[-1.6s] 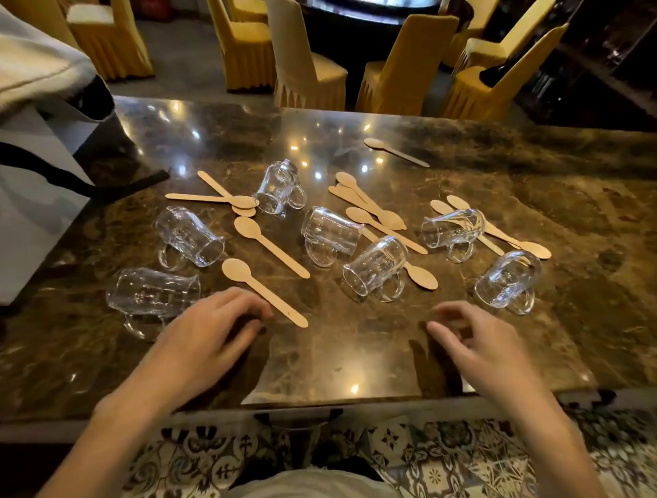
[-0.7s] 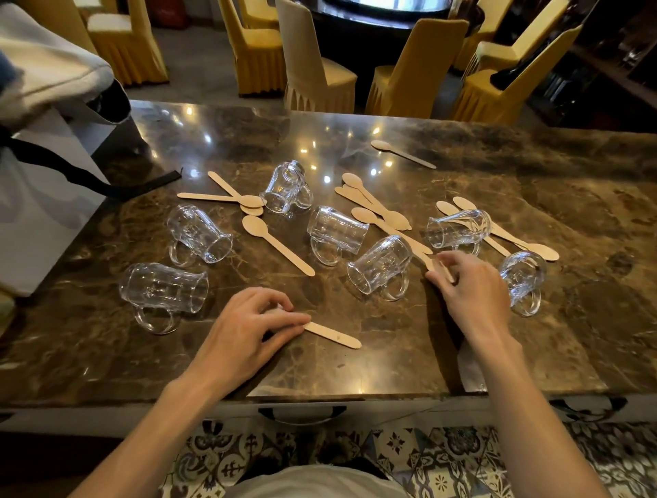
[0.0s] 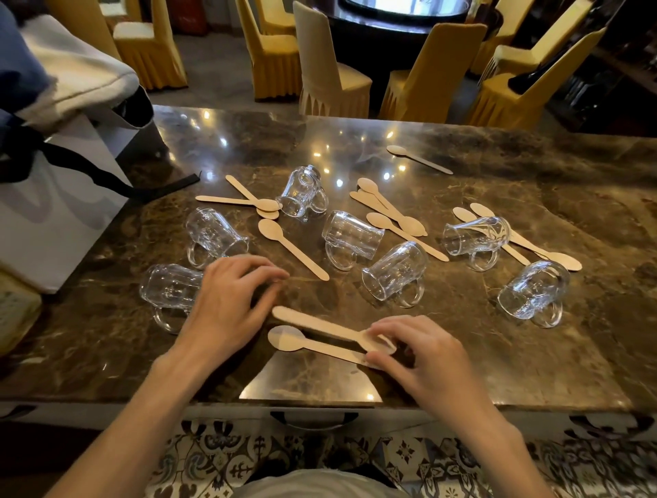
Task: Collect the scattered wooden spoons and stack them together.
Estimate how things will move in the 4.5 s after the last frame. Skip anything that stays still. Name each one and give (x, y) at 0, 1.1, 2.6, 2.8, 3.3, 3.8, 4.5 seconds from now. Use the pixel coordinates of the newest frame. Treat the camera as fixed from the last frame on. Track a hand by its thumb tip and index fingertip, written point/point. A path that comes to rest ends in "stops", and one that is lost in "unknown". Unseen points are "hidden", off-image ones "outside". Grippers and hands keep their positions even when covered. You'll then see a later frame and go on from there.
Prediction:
wooden spoon: (334, 330) (334, 348) stops
wooden spoon: (294, 249) (302, 256) (338, 340) stops
wooden spoon: (408, 237) (408, 237) (404, 202) (384, 232) (344, 302) (338, 327) (344, 326)
wooden spoon: (237, 201) (237, 201) (237, 201) (237, 201) (245, 199) (240, 200) (249, 195)
left hand: (278, 287)/(284, 274) (295, 249)/(295, 242) (316, 311)/(325, 302) (287, 246)/(295, 238) (251, 196)/(249, 191) (242, 202)/(247, 192) (241, 200)/(244, 189)
right hand: (367, 356)/(363, 332) (371, 358)/(368, 333) (427, 212)/(427, 209) (403, 251)/(407, 242) (363, 318)/(361, 312) (349, 337)/(348, 333) (409, 236)/(411, 233)

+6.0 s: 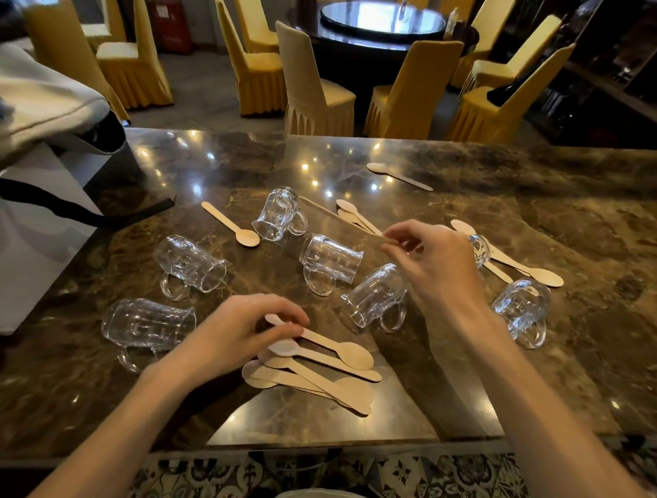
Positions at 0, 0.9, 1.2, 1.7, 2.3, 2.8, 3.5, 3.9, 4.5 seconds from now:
wooden spoon: (347, 221) (308, 352) stops
wooden spoon: (230, 224) (229, 224) (231, 226) (232, 228) (306, 293) (319, 366) (321, 347) stops
wooden spoon: hidden (368, 230) (368, 230) (368, 230) (372, 231) (371, 230) (354, 223) (338, 310) (320, 351)
left hand: (301, 331)/(312, 322) (226, 227)/(238, 218) (230, 228)/(236, 221) (221, 233)/(231, 225) (299, 303)/(311, 294) (314, 370)/(329, 362) (297, 256)/(301, 241) (325, 210)/(328, 198) (365, 233)/(376, 223)
right hand: (381, 246)/(382, 233) (341, 378)/(339, 367) (338, 382)/(340, 370) (366, 318)/(370, 310) (387, 236)/(393, 232) (393, 233)/(388, 233) (394, 254)/(390, 248) (382, 342)/(379, 333) (370, 375)/(364, 374)

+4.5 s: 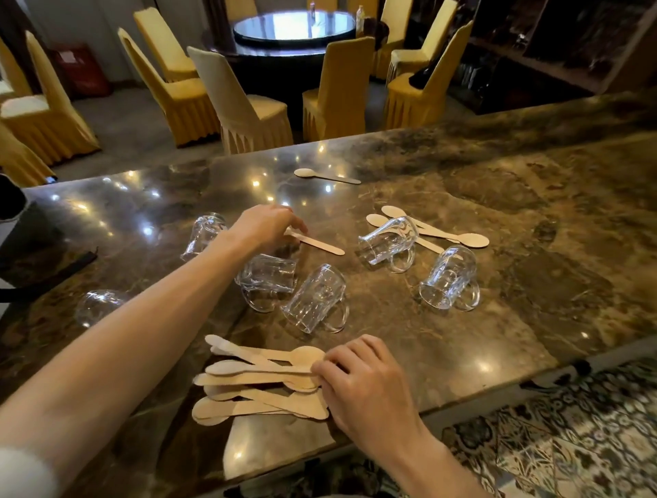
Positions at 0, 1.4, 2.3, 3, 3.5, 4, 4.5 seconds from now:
wooden spoon: (307, 240) (296, 319) (291, 360) (286, 354) stops
wooden spoon: (451, 236) (442, 232) (446, 216) (305, 310) (298, 358) (302, 356) (305, 355)
left hand: (299, 239)/(308, 227) (285, 319)/(290, 316) (289, 340)/(297, 342) (284, 231)/(288, 224) (319, 195)/(320, 184) (317, 183)/(324, 163) (321, 184)/(327, 180)
right hand: (319, 379)/(314, 380) (440, 225)/(436, 222) (445, 209)/(441, 211) (312, 320)/(311, 314) (305, 364)/(298, 369) (307, 355)/(313, 365) (427, 236)/(424, 238)

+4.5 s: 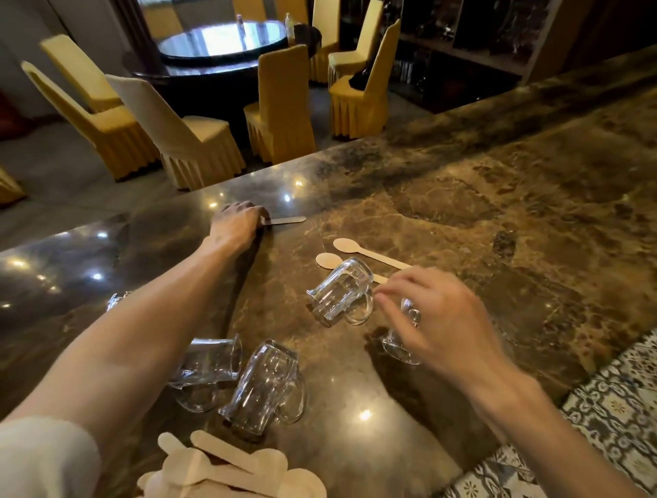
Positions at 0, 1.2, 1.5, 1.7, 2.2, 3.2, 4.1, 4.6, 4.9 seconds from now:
wooden spoon: (273, 222) (248, 289) (219, 427) outside outside hidden hidden hidden hidden
wooden spoon: (377, 256) (375, 253) (376, 252) (375, 252) (305, 267) (211, 480) (206, 487) stops
wooden spoon: (360, 272) (360, 272) (360, 272) (360, 272) (360, 272) (360, 272) (360, 273) (355, 266) (353, 241)
left hand: (261, 225)/(268, 219) (231, 295)/(240, 275) (202, 418)/(221, 395) outside/(212, 467) outside/(218, 495) outside/(92, 491) outside/(138, 492) outside/(135, 490) outside/(131, 490)
right hand: (379, 296)/(377, 296) (390, 265)/(397, 261) (389, 266)/(396, 261) (389, 267)/(395, 263) (329, 292)/(331, 281) outside/(239, 492) (387, 278)/(393, 272) (378, 286)/(386, 281) (368, 254)/(375, 247)

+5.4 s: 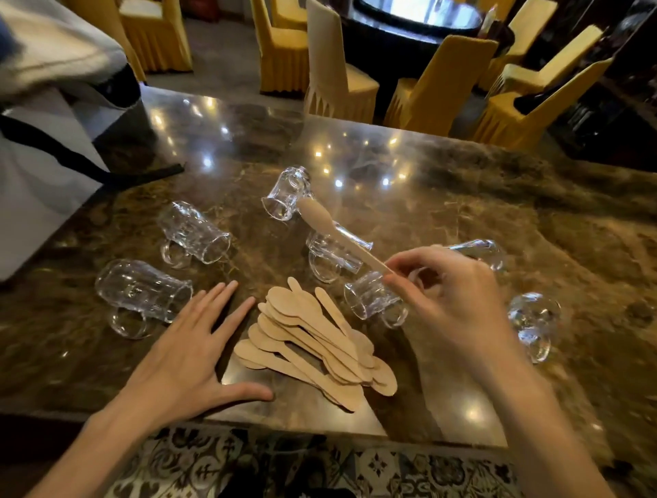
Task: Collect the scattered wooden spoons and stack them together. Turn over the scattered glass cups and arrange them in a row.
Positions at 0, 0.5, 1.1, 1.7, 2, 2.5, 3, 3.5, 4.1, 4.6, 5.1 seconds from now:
wooden spoon: (352, 246) (283, 329) (286, 338) stops
clear glass cup with handle: (145, 291) (145, 291) (145, 291) (145, 291) (144, 291) (153, 291) (176, 309) (177, 226) (345, 159) (361, 179) (370, 181)
clear glass cup with handle: (375, 292) (375, 292) (375, 292) (375, 292) (380, 288) (367, 287) (360, 292) (383, 241) (419, 174) (407, 185) (403, 192)
left hand: (270, 394)/(250, 285) (270, 393)/(250, 287) (266, 397)/(236, 285) (116, 318)/(97, 314) (126, 311)/(106, 310) (125, 297)/(128, 299) (123, 318)/(145, 318) (136, 238)/(159, 225) (358, 171)/(347, 164) (374, 189)/(360, 186) (378, 197)/(363, 193)
right hand: (381, 281)/(378, 266) (317, 351)/(315, 343) (314, 355)/(314, 346) (400, 306)/(411, 300) (393, 297)/(401, 301) (387, 296)/(382, 306) (390, 289)/(378, 298) (392, 267)/(379, 252) (393, 196)/(398, 190) (386, 198)/(391, 202) (386, 202)/(388, 205)

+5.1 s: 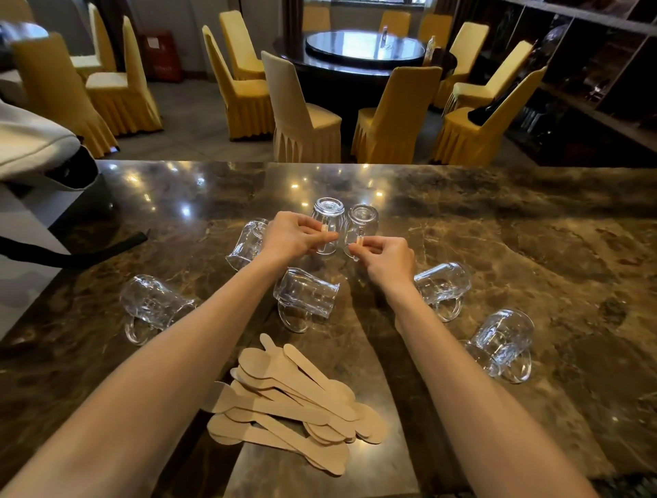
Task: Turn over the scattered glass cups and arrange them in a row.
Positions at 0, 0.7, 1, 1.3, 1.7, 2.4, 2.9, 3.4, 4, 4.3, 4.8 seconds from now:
clear glass cup with handle: (248, 245) (248, 245) (252, 249) (251, 248) (249, 247) (246, 237) (266, 211) (279, 216) (286, 219) (292, 220) (294, 220)
clear glass cup with handle: (307, 293) (307, 293) (307, 293) (303, 291) (300, 290) (313, 264) (403, 187) (406, 220) (395, 232) stops
left hand: (338, 238)/(325, 236) (267, 204)/(268, 209) (276, 231)/(261, 216) (282, 240)/(253, 219) (279, 253)/(253, 227) (268, 235)/(255, 199) (262, 218)/(266, 183) (278, 222)/(285, 189) (283, 224)/(293, 194) (288, 226)/(299, 194) (291, 230)/(302, 196)
right hand: (347, 242)/(350, 244) (324, 273)/(324, 269) (280, 304)/(281, 287) (278, 295)/(292, 258) (287, 280)/(282, 270) (300, 275)/(305, 221) (399, 200)/(413, 153) (405, 233)/(404, 190) (397, 243)/(392, 203) stops

